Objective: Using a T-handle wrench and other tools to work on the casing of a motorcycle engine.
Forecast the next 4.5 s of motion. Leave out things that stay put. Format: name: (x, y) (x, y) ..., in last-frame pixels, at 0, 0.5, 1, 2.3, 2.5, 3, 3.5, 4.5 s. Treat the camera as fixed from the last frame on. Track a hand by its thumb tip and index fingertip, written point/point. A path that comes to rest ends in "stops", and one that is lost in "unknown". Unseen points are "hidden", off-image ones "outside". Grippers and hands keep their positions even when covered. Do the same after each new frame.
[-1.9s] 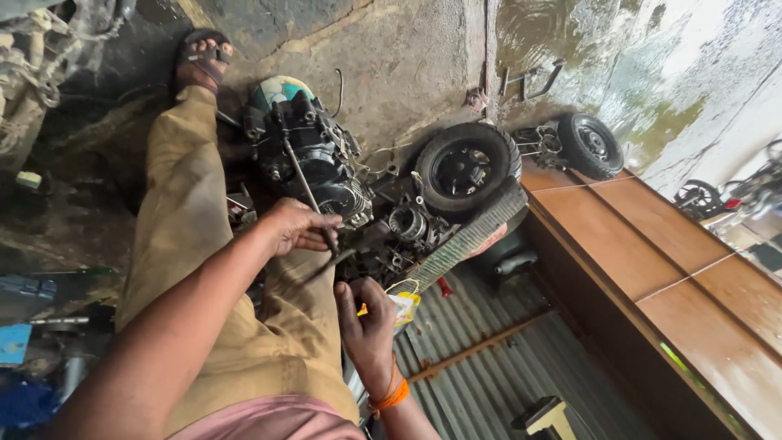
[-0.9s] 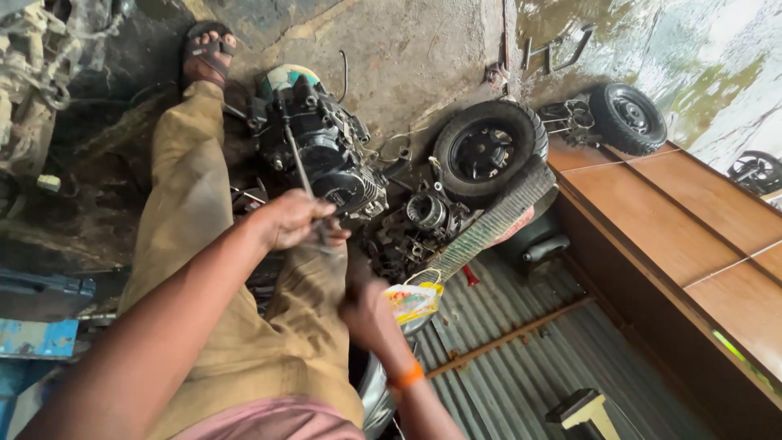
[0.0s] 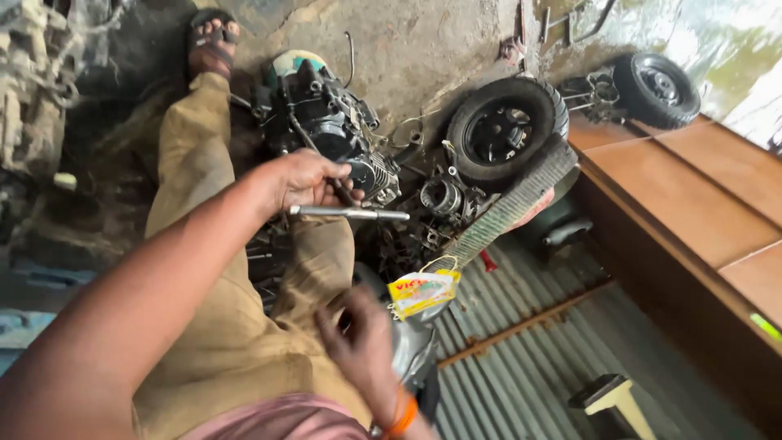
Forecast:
metal T-handle wrench: (325, 166) (307, 170) (305, 170) (308, 177) (309, 170) (282, 154) (280, 154) (321, 185)
left hand: (348, 169)/(349, 180) (332, 181)/(333, 191) (330, 176)/(332, 188) (249, 186)/(283, 207) (219, 187)/(268, 205) (262, 116)/(272, 158) (270, 117)/(275, 165) (333, 130)/(320, 177)
right hand: (319, 311)/(332, 314) (326, 314)/(347, 353) (330, 297)/(345, 318) (310, 239)/(317, 182) (319, 238)/(310, 223) (288, 215)/(300, 204) (283, 226)/(294, 216) (305, 232)/(314, 220)

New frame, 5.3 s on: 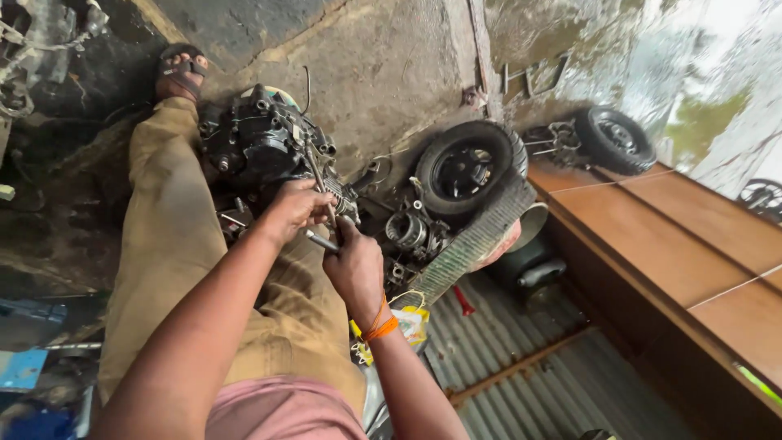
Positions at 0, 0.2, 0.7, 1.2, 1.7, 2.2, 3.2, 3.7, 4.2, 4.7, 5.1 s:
metal T-handle wrench: (325, 196) (330, 195) (342, 191) (344, 172) (331, 185) (323, 184) (338, 160) (348, 153) (352, 150) (354, 127) (359, 138)
left hand: (330, 195)/(332, 194) (334, 191)/(335, 189) (325, 179)/(327, 182) (345, 147)/(340, 176) (394, 210)/(389, 217) (431, 245)/(406, 224) (323, 109)/(318, 140) (326, 111)/(332, 145) (334, 114)/(337, 147) (350, 117)/(347, 149) (365, 123)/(354, 135)
right hand: (335, 246)/(334, 225) (341, 235)/(340, 217) (357, 225)/(354, 205) (317, 219)/(329, 207) (338, 213)/(324, 224) (342, 222)/(327, 223) (329, 211)/(331, 204) (333, 207)/(331, 200) (335, 209)/(334, 203) (331, 210)/(330, 196) (351, 185)/(361, 163)

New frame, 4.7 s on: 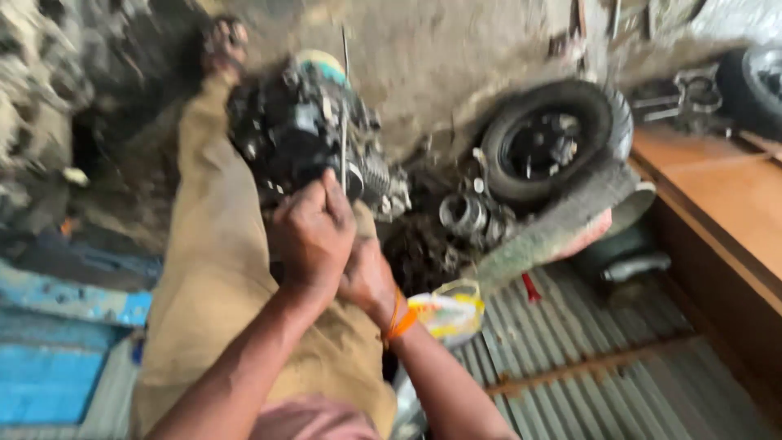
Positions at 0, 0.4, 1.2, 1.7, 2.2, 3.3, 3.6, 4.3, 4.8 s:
metal T-handle wrench: (343, 175) (346, 191) (348, 179) (347, 180) (341, 162) (327, 161) (330, 149) (324, 186) (369, 226)
left hand: (329, 175)/(328, 211) (342, 186)/(334, 196) (360, 235)/(352, 194) (360, 265)/(355, 196) (353, 254)/(349, 182) (338, 229)/(347, 195) (338, 220)/(338, 194) (334, 269)/(334, 196) (359, 223)/(379, 180)
right hand: (323, 265)/(326, 246) (344, 239)/(357, 211) (343, 243)/(356, 217) (353, 256)/(362, 203) (361, 244)/(361, 188) (345, 237)/(361, 229) (342, 235)/(356, 226) (328, 241)/(342, 239) (376, 278)/(386, 257)

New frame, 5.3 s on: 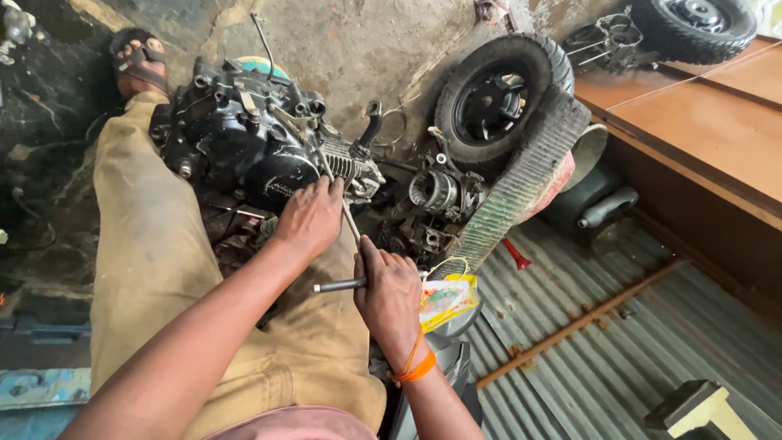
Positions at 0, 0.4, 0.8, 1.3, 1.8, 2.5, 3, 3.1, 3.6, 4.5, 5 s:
metal T-handle wrench: (346, 210) (341, 208) (338, 210) (330, 193) (342, 186) (364, 273) (383, 275) (385, 275) (381, 274) (384, 231) (374, 268)
black motorcycle engine: (257, 137) (261, 140) (258, 142) (266, 145) (266, 145) (276, 170) (280, 163) (282, 163) (291, 147) stops
left hand: (332, 200)/(335, 179) (326, 197)/(326, 170) (328, 213)/(319, 173) (268, 209)/(300, 251) (360, 199)/(352, 238) (337, 235)/(334, 251) (365, 248)/(366, 240) (366, 247)/(368, 238) (329, 268)/(353, 277) (407, 252)/(394, 292) (337, 244)/(345, 254)
right hand: (360, 257)/(364, 238) (357, 254)/(361, 232) (350, 250)/(349, 225) (345, 276)/(350, 268) (340, 280)/(348, 273) (369, 319)/(374, 290) (388, 318)/(391, 297) (387, 317)/(390, 295) (379, 315)/(381, 301) (357, 306)/(363, 286) (380, 312)/(382, 292)

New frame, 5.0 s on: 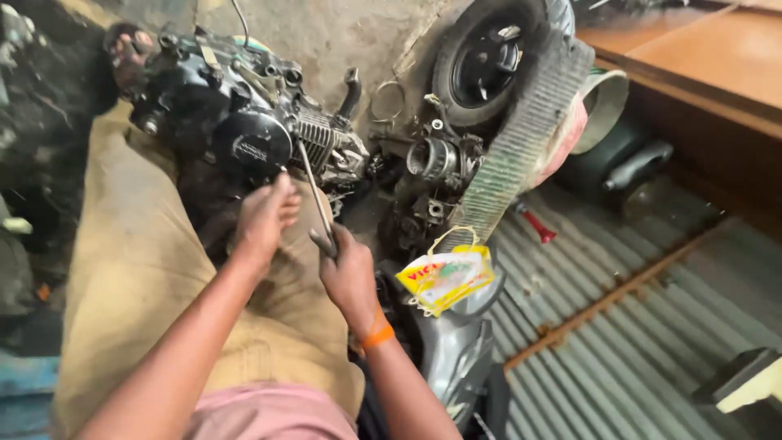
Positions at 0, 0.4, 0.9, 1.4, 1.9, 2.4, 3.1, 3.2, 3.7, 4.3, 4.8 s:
metal T-handle wrench: (318, 199) (315, 232) (323, 216) (326, 215) (327, 216) (329, 210) (322, 216) (321, 217) (286, 246) (280, 238) (259, 244)
left hand: (283, 181)/(295, 193) (316, 213)/(312, 199) (319, 196)/(319, 183) (318, 194)/(314, 182) (288, 193)/(295, 218) (274, 192)/(294, 237) (391, 169)/(381, 208) (371, 178)/(370, 212) (285, 229)/(285, 224) (275, 220)/(279, 202) (221, 232)/(263, 242)
right hand: (327, 245)/(330, 226) (322, 274)/(329, 254) (332, 258)/(342, 239) (340, 257)/(343, 237) (330, 263)/(331, 246) (312, 259)/(317, 256) (333, 237)/(329, 248) (343, 247)/(337, 242) (303, 298)/(301, 265) (286, 282)/(276, 246) (277, 290)/(265, 272)

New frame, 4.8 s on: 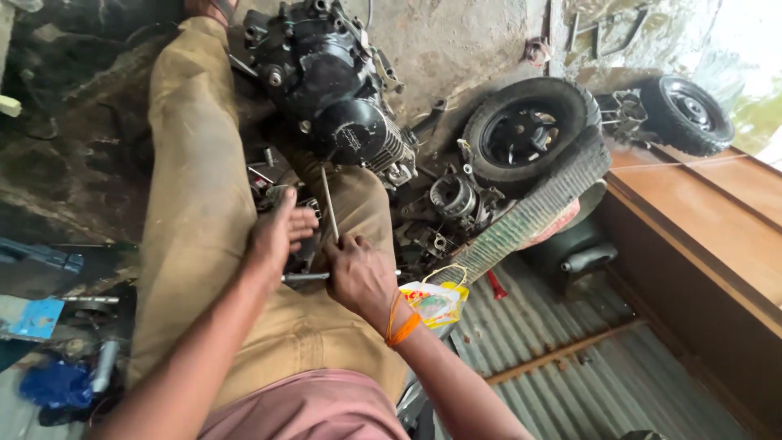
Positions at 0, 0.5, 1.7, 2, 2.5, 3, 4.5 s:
metal T-handle wrench: (332, 220) (341, 214) (340, 198) (334, 202) (328, 198) (330, 192) (324, 183)
left hand: (287, 193)/(312, 215) (256, 217)/(295, 251) (340, 230)/(337, 207) (323, 223)/(328, 202) (345, 227)/(328, 195) (342, 230)/(348, 213) (352, 234)/(349, 204)
right hand: (336, 269)/(329, 248) (334, 273)/(346, 269) (327, 235)/(329, 214) (318, 242)/(319, 224) (321, 234)/(328, 217) (324, 234)/(332, 227) (329, 216)/(333, 210)

